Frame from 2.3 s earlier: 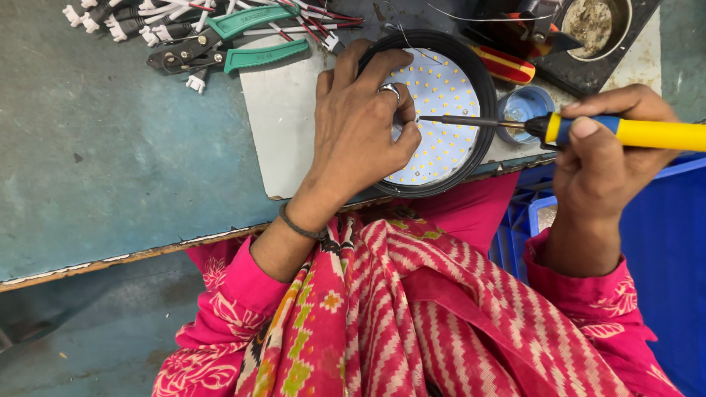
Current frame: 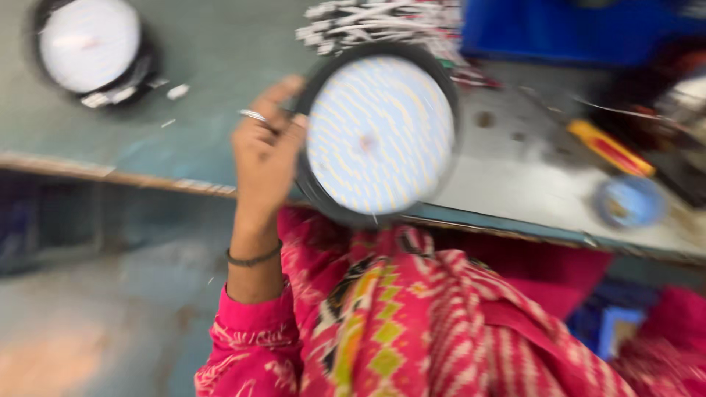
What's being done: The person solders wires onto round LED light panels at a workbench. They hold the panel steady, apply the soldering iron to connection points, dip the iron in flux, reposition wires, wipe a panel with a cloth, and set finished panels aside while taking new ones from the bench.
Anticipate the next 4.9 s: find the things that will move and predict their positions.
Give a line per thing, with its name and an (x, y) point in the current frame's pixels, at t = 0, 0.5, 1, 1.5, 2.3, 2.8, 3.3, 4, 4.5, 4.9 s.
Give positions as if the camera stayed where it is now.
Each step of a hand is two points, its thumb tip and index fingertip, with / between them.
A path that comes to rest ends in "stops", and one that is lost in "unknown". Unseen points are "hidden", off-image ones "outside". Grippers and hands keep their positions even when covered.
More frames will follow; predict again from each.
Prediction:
round LED panel in black housing: (377, 135) (61, 32) hidden hidden hidden hidden hidden hidden hidden hidden
black soldering stand with solder spool and tin: (675, 121) (675, 121) (675, 121) (675, 121) outside outside outside stops
round LED panel in black housing: hidden hidden outside outside outside outside outside outside outside (628, 145)
left hand: (302, 118)/(292, 81) (50, 31)/(11, 26) (203, 89)/(188, 78) (416, 179)/(417, 171) (664, 115)/(659, 79) outside (644, 112)/(681, 52) (520, 231)/(538, 200) (512, 201)/(530, 158) (517, 116)/(563, 132)

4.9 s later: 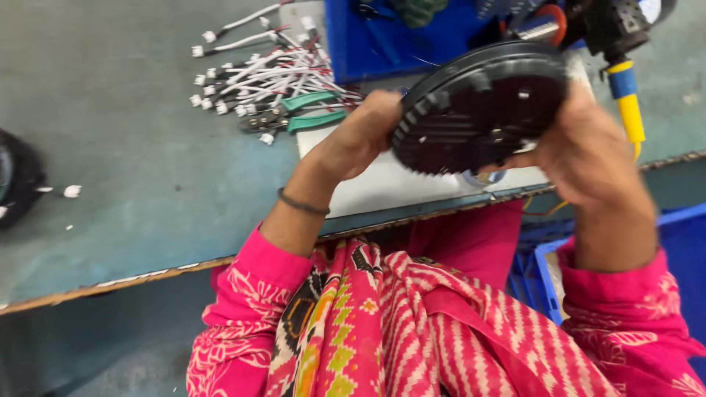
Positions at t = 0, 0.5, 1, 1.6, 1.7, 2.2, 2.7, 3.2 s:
round LED panel in black housing: (480, 108) (391, 144) (272, 182) (280, 171) (283, 176) (302, 183) (315, 192) (315, 185)
yellow and red screwdriver: (464, 114) (455, 112) (447, 111) (508, 108) (519, 128) (395, 213) stops
left hand: (392, 108)/(435, 113) (374, 181)/(376, 167) (259, 222)/(247, 191) (296, 213)/(287, 206) (296, 215)/(288, 207) (314, 221)/(312, 220) (328, 233)/(324, 236) (330, 231)/(324, 228)
right hand: (584, 101)/(531, 79) (425, 108)/(422, 92) (462, 116)/(461, 105) (507, 118)/(512, 105) (515, 135)/(510, 122) (414, 235)/(388, 208) (412, 234)/(377, 212) (394, 223)/(366, 202)

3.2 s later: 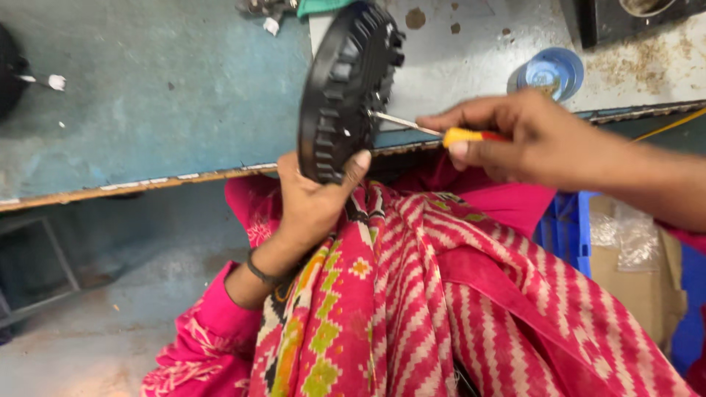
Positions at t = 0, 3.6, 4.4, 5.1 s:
round LED panel in black housing: (349, 94) (236, 118) (319, 59) (370, 52)
yellow and red screwdriver: (458, 137) outside stops
white connector wire with red tip: hidden hidden outside (420, 82)
left hand: (365, 156)/(357, 151) (266, 156)/(242, 137) (340, 115)/(338, 108) (383, 115)/(380, 108)

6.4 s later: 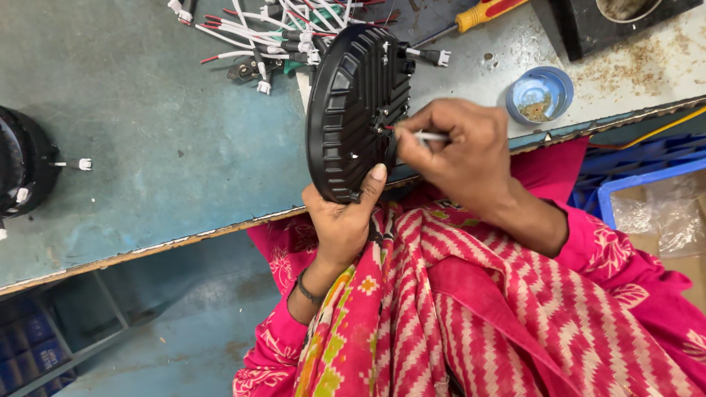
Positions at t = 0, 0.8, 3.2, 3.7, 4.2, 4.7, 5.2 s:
round LED panel in black housing: (359, 115) (421, 146) (215, 161) stops
yellow and red screwdriver: (477, 15) (477, 15) (477, 15) (477, 15) (477, 15) (477, 15) (455, 35)
white connector wire with red tip: (424, 136) (413, 144) (210, 159) stops
round LED panel in black housing: hidden hidden hidden (426, 179) (375, 175) (355, 174) (288, 162)
left hand: (379, 171)/(377, 163) (407, 219)/(432, 185) (395, 174)/(397, 97) (380, 187)/(372, 119) (341, 207)/(362, 194) (337, 213)/(334, 186) (302, 201)/(287, 179)
right hand: (400, 131)/(411, 128) (449, 172)/(455, 140) unknown

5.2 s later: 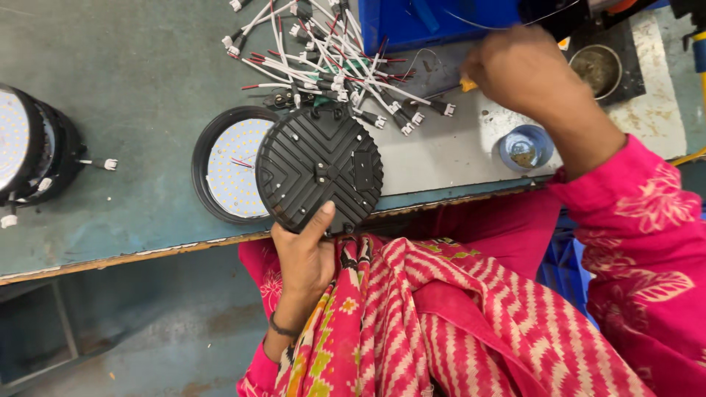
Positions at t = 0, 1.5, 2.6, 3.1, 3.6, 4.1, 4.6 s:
yellow and red screwdriver: (470, 83) (446, 199) (476, 159) (440, 66) (478, 87) stops
round LED panel in black housing: (320, 170) (345, 183) (325, 176) (321, 178) stops
left hand: (329, 207)/(316, 186) (366, 233)/(359, 236) (352, 222)/(345, 216) (346, 222)/(340, 224) stops
right hand: (470, 78)/(468, 69) (446, 213)/(414, 192) (472, 159)/(456, 142) (449, 60)/(447, 55) (382, 47)/(393, 42) unknown

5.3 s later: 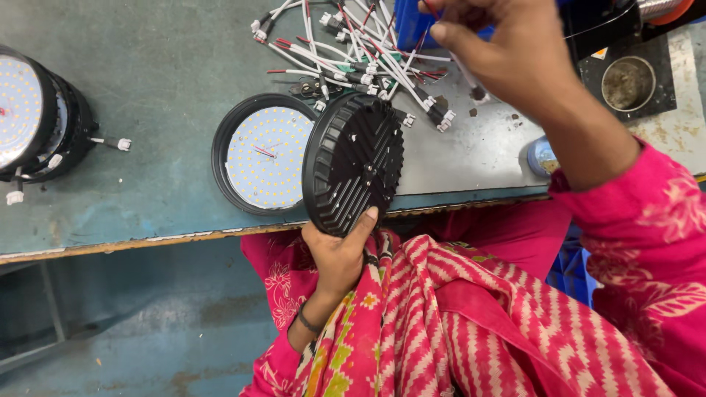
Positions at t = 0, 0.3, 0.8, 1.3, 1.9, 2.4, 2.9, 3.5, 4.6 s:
round LED panel in black housing: (353, 163) (370, 148) (373, 156) (376, 157) (378, 158) (381, 161) (482, 178) (480, 167) (507, 165)
white connector wire with red tip: (452, 50) (439, 113) (435, 171) (433, 175) (435, 173) (435, 180) hidden hidden hidden
left hand: (372, 211)/(366, 205) (384, 198)/(378, 192) (387, 205)/(382, 201) (390, 208)/(385, 203) (392, 210)/(388, 203) (398, 211)/(392, 203) (469, 228)/(499, 212) (467, 222)/(499, 200) (481, 223)/(514, 202)
right hand: (437, 38)/(436, 22) (443, 118)/(432, 114) (424, 169)/(424, 168) (418, 173)/(419, 172) (419, 170)/(423, 167) (419, 175)/(422, 171) (504, 185)/(466, 172) (498, 186)/(463, 171) (535, 185)/(503, 168)

